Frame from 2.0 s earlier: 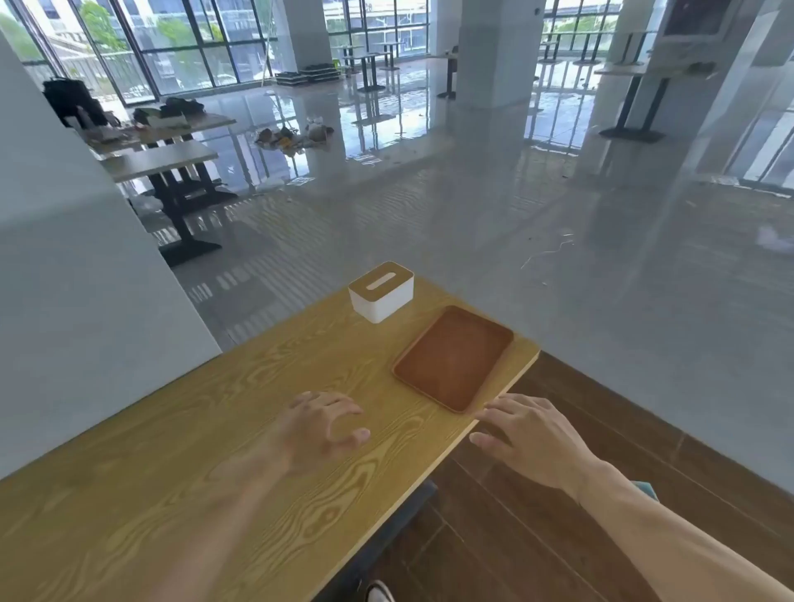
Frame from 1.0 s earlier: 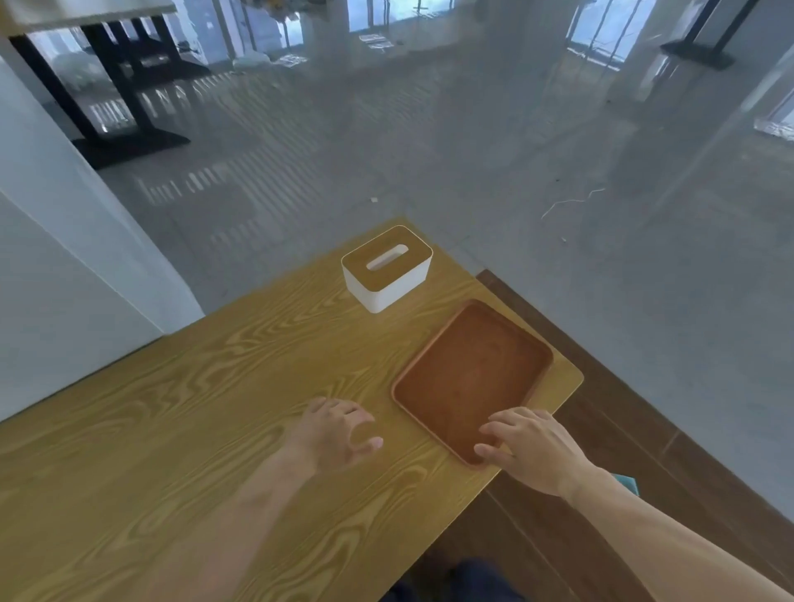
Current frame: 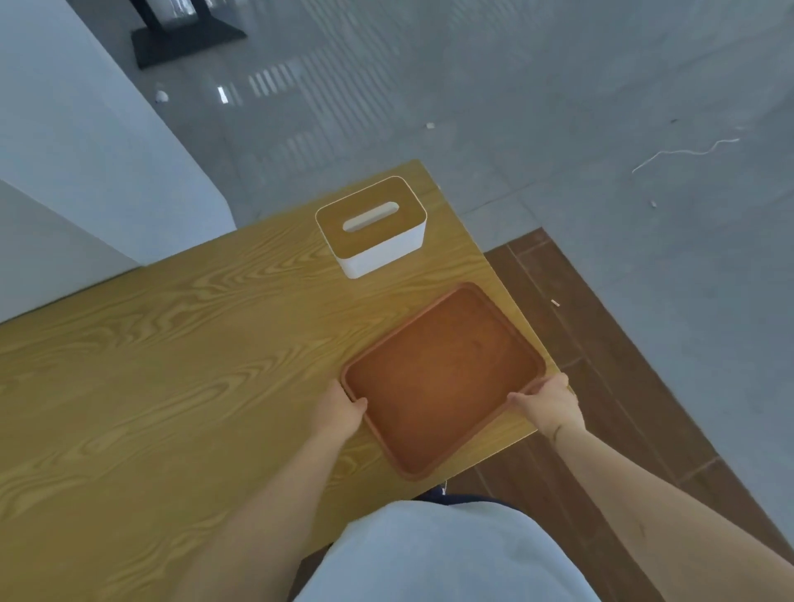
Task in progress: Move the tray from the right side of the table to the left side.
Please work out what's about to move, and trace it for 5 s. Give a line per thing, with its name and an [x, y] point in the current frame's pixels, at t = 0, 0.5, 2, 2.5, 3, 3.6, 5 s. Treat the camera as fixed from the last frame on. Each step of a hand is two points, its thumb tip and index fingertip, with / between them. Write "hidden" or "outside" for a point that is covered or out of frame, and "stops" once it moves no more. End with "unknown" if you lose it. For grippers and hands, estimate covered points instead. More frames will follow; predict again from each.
brown wooden tray: [443, 379] [434, 373] outside [45, 540] [77, 429] [83, 360] [81, 348]
left hand: [364, 396]/[343, 389] [334, 397]/[330, 392] outside outside outside [0, 385]/[9, 364] [22, 432]/outside
right hand: [512, 395]/[544, 391] [500, 393]/[514, 380] outside/[158, 583] [133, 564]/[186, 496] [135, 460]/[190, 435] [111, 391]/[168, 382] [151, 370]/[174, 329]

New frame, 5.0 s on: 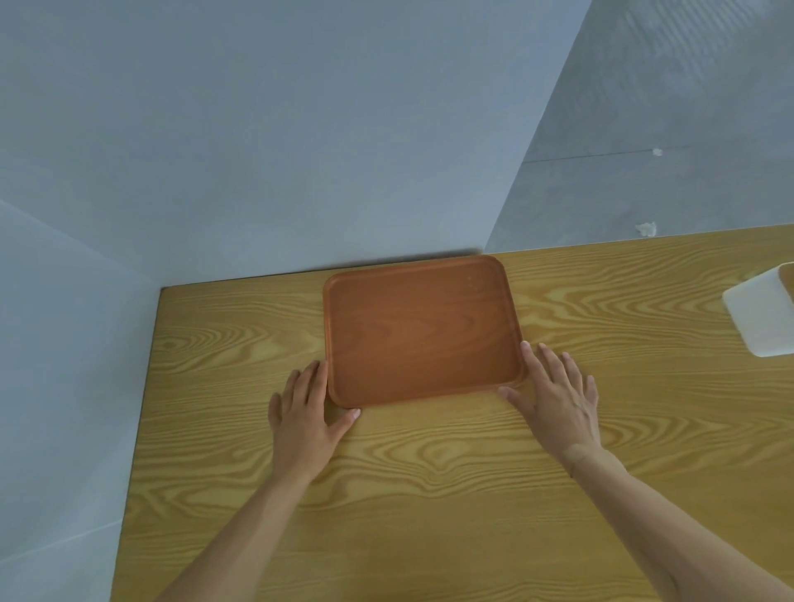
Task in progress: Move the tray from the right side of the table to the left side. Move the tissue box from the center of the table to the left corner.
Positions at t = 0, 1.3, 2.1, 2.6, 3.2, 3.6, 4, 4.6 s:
left hand: [359, 407]/[321, 361] [352, 393]/[320, 343] [417, 401]/[398, 366] outside/[750, 527] outside outside outside outside
right hand: [505, 387]/[529, 343] [501, 375]/[526, 333] [562, 417]/[562, 399] outside outside outside outside outside

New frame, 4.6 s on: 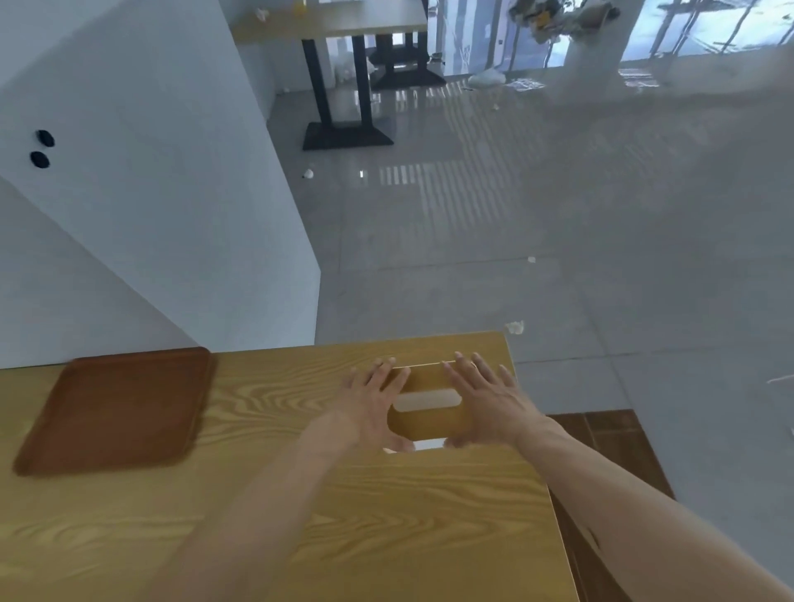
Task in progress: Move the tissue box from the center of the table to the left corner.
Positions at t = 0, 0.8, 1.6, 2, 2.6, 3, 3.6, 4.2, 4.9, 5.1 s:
white tissue box with wooden lid: [426, 406] [415, 442] outside outside outside outside outside outside outside outside
left hand: [413, 446]/[403, 365] [404, 494]/[395, 396] outside outside outside outside outside outside outside outside
right hand: [443, 443]/[446, 357] [451, 485]/[427, 391] outside outside outside outside outside outside outside outside

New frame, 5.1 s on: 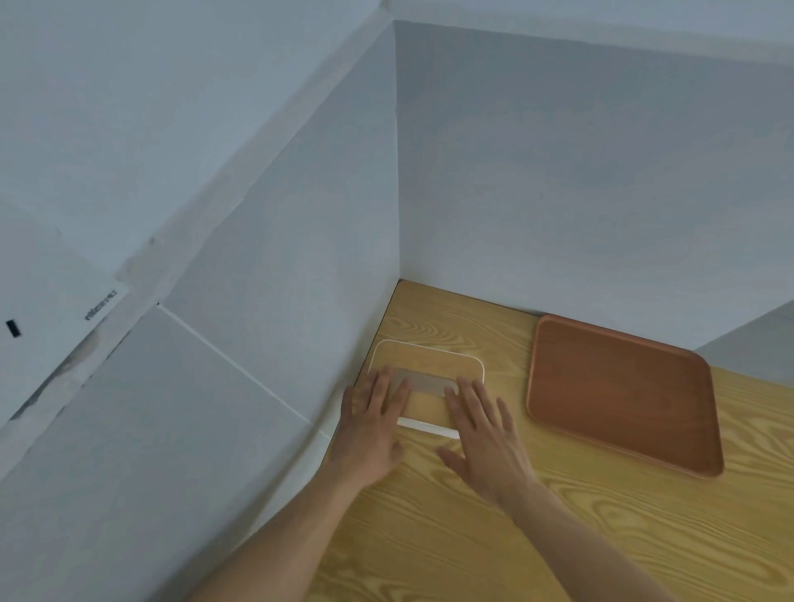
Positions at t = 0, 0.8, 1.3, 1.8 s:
white tissue box with wooden lid: [426, 387] [424, 355] [430, 312] [433, 294]
left hand: [399, 443]/[404, 379] [391, 416]/[405, 363] [397, 366]/[409, 320] [405, 349]/[416, 301]
right hand: [436, 451]/[452, 390] [448, 434]/[443, 375] [447, 382]/[443, 330] [449, 357]/[445, 309]

